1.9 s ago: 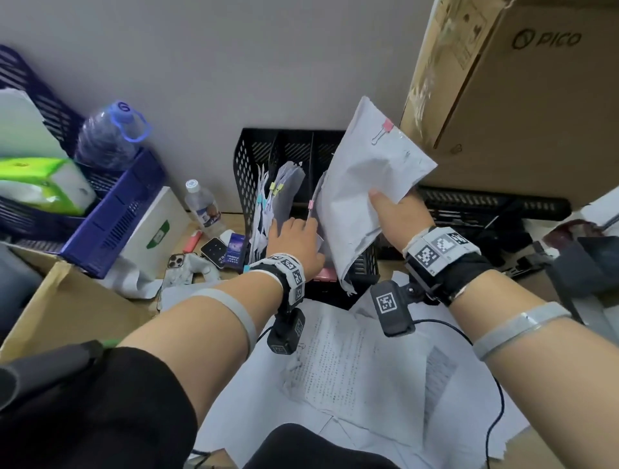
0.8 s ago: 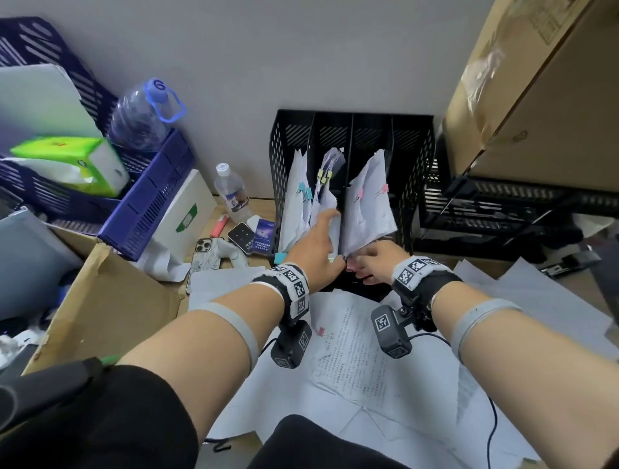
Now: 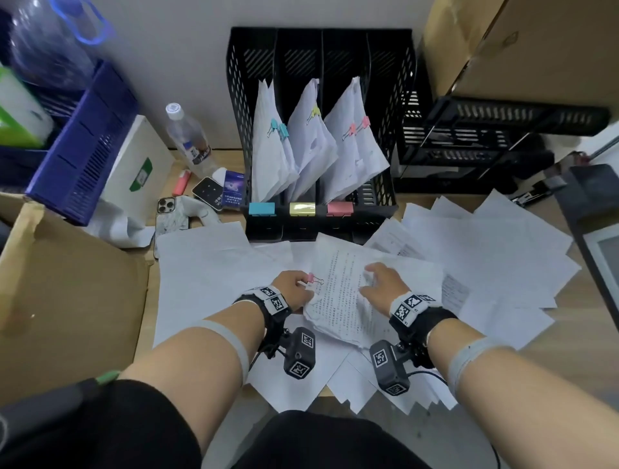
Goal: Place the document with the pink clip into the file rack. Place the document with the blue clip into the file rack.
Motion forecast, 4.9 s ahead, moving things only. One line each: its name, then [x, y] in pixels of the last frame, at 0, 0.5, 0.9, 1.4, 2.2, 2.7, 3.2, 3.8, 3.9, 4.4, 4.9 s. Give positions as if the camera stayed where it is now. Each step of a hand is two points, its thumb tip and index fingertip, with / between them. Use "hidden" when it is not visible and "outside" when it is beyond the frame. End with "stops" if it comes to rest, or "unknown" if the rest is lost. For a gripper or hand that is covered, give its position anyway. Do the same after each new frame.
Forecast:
white document with pink clip: [358, 148] [358, 148] [358, 148] [358, 148] [358, 148] [337, 116] [328, 120] [343, 146] stops
handwritten document with pink clip: [363, 290] [353, 307] [360, 311] [397, 258] [477, 160] [414, 128] [375, 84] [354, 146] [364, 143] stops
printed document with blue clip: [426, 300] [426, 300] [426, 300] [426, 300] [426, 300] [426, 300] [426, 300] [426, 300] [396, 290] [407, 278] [355, 282]
left hand: [308, 294]/[313, 290] [296, 274]/[297, 277] [304, 284]/[303, 276] [353, 258]/[356, 253] [424, 218]/[424, 189] [357, 189]/[343, 145] [336, 195]/[325, 145] [337, 243]/[345, 245] [347, 267]/[343, 260] [348, 281]/[347, 280] [302, 254]/[306, 259]
right hand: [363, 289]/[366, 270] [386, 264]/[374, 262] [401, 271]/[389, 268] [450, 239]/[457, 226] [465, 198]/[459, 199] [423, 153]/[420, 162] [367, 108]/[361, 115] [353, 197]/[353, 200] [373, 235]/[372, 243] [407, 286]/[406, 283] [386, 256]/[397, 226]

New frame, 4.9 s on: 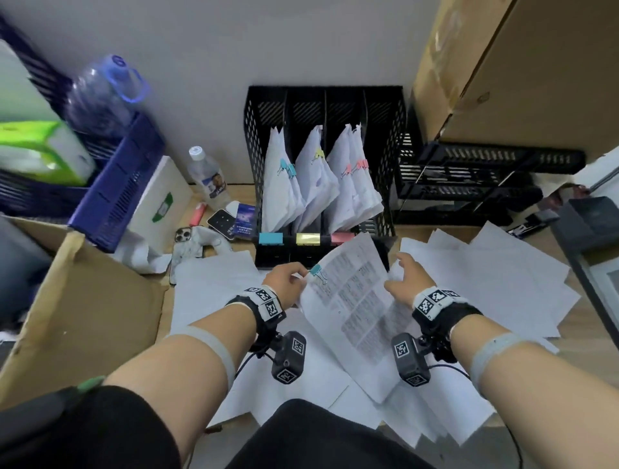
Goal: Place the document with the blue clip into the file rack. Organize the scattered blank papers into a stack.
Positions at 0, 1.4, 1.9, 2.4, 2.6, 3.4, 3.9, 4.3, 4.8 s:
printed document with blue clip: [356, 308] [305, 184] [370, 114] [312, 116] [287, 121] [268, 179] [282, 179] stops
stack of blank white papers: [215, 288] [215, 288] [215, 288] [215, 288] [215, 288] [215, 288] [259, 337] [253, 342] [237, 340]
left hand: [306, 281]/[311, 286] [269, 226]/[271, 235] [304, 219]/[307, 193] [264, 197]/[256, 186] [240, 188]/[249, 175] [246, 205]/[237, 174] [209, 329]/[198, 310] [192, 340]/[189, 318] [186, 337]/[178, 320]
right hand: [386, 283]/[396, 255] [240, 236]/[291, 204] [356, 131]/[350, 125] [306, 125]/[308, 128] [283, 133]/[289, 146] [266, 227]/[267, 231] [299, 330]/[306, 314] [299, 350]/[309, 330] [264, 306]/[260, 301]

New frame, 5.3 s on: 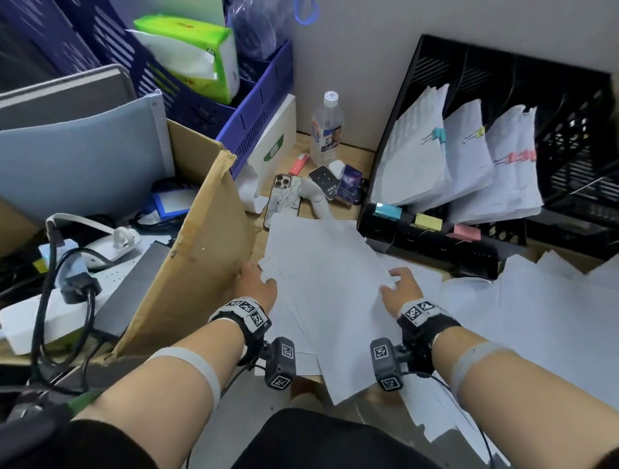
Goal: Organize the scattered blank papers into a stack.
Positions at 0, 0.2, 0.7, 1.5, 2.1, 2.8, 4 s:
stack of blank white papers: [327, 295] [311, 295] [313, 296] [332, 314] [333, 326] [327, 263] [377, 236]
left hand: [267, 279]/[255, 267] [270, 285]/[257, 271] [263, 299]/[259, 289] [262, 314]/[267, 313] [285, 282]/[274, 296] [294, 224]/[282, 206] [361, 231]/[342, 215]
right hand: [384, 287]/[388, 277] [365, 299]/[367, 298] [351, 290]/[350, 281] [375, 288]/[371, 271] [363, 296]/[346, 280] [361, 237]/[364, 239] [411, 268]/[412, 249]

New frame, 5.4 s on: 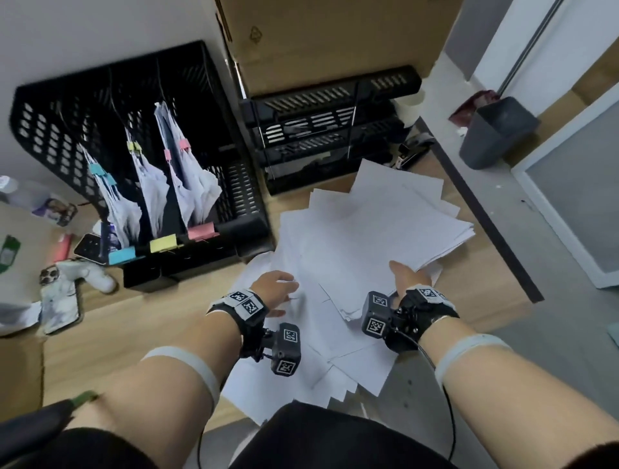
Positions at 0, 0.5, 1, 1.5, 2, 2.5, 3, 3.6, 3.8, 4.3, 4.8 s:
stack of blank white papers: [382, 242] [374, 238] [369, 252] [336, 279] [381, 269] [376, 270] [383, 253] [402, 186] [391, 168] [386, 215] [358, 193]
left hand: [297, 283]/[295, 280] [292, 285]/[292, 278] [287, 286]/[291, 277] [292, 293]/[301, 287] [283, 278]/[298, 275] [307, 295]/[309, 294] [345, 274]/[329, 268] [338, 234]/[345, 215] [345, 206]/[336, 193] [359, 210]/[348, 192] [319, 206]/[320, 202]
right hand: [390, 265]/[408, 277] [383, 255]/[405, 259] [398, 253]/[418, 251] [373, 269]/[387, 249] [426, 249]/[436, 252] [415, 273]/[425, 274] [421, 291]/[438, 291] [438, 227]/[440, 228] [438, 198]/[439, 197] [414, 237]/[428, 224] [426, 247]/[428, 248]

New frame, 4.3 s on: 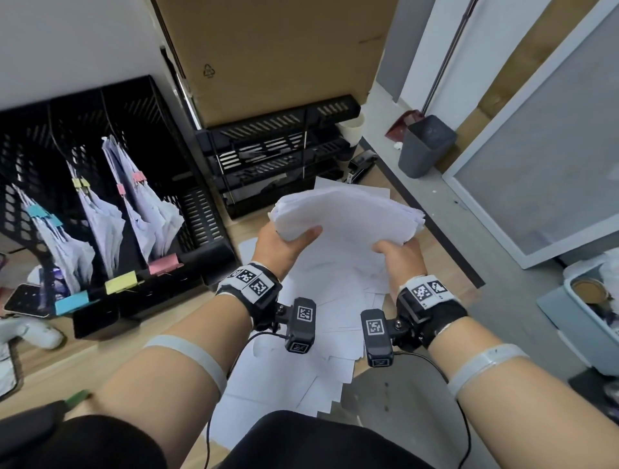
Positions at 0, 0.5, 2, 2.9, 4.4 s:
stack of blank white papers: [346, 227] [318, 210] [313, 262] [346, 269] [331, 248]
left hand: [322, 225]/[310, 209] [284, 225]/[284, 222] [270, 285]/[260, 280] [267, 270]/[262, 272] [291, 240]/[285, 223]
right hand: [374, 244]/[384, 230] [385, 251]/[386, 252] [370, 252]/[360, 245] [383, 263]/[382, 259] [367, 262]/[367, 244]

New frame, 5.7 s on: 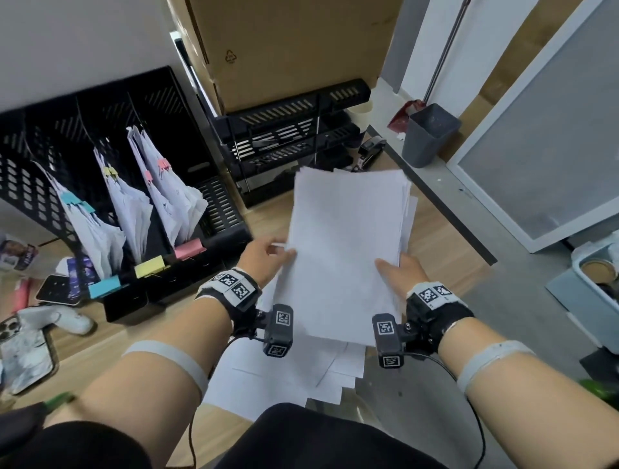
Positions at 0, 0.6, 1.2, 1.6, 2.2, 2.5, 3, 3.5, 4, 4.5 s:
stack of blank white papers: [343, 251] [301, 305] [290, 316] [243, 297] [253, 126] [320, 214] [345, 216] [372, 233] [358, 230] [368, 233]
left hand: [297, 250]/[294, 247] [252, 306]/[238, 297] [253, 313]/[250, 302] [204, 289]/[206, 284] [193, 179]/[194, 169] [289, 228]/[281, 217] [316, 220]/[309, 215] [292, 271]/[292, 263] [282, 286]/[286, 276] [296, 282]/[298, 279]
right hand: [378, 259]/[374, 256] [333, 316]/[344, 305] [327, 342]/[324, 332] [326, 327]/[318, 336] [300, 189]/[296, 170] [365, 239]/[356, 228] [378, 238]/[381, 245] [408, 240]/[414, 239] [395, 247]/[413, 235] [405, 243]/[401, 243]

